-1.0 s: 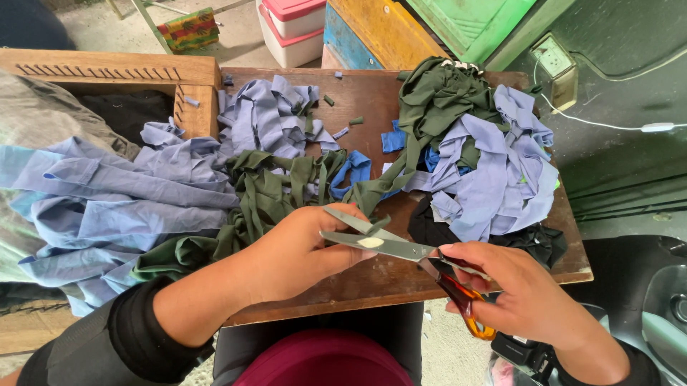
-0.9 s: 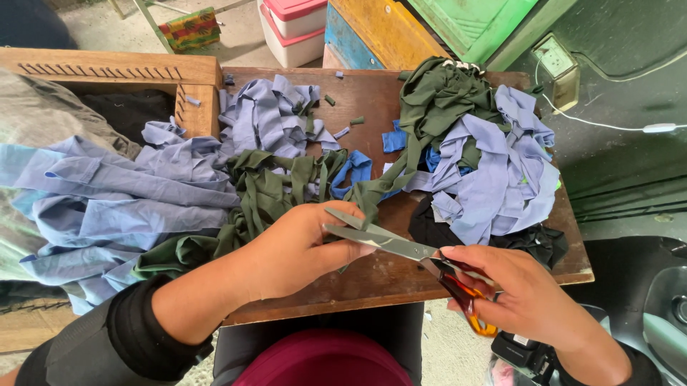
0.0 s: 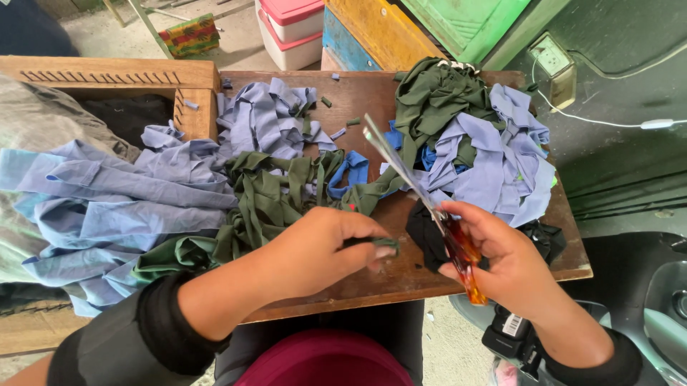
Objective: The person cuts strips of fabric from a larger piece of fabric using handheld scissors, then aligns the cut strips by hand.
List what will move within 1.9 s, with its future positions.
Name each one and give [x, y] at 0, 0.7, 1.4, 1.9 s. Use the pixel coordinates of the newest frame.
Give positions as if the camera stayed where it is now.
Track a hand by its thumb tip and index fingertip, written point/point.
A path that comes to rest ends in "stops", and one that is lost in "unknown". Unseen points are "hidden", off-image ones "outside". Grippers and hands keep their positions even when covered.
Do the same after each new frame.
orange-handled scissors: [432, 210] [441, 180] [413, 224] [410, 224]
dark green fabric strip: [362, 203] [356, 198] [371, 174] [389, 183]
left hand: [384, 253]/[388, 250] [403, 271]/[403, 245] [363, 188]/[372, 169] [364, 196]/[369, 184]
right hand: [445, 275]/[444, 209] [433, 238]/[438, 185] [422, 286]/[429, 216] [414, 290]/[419, 221]

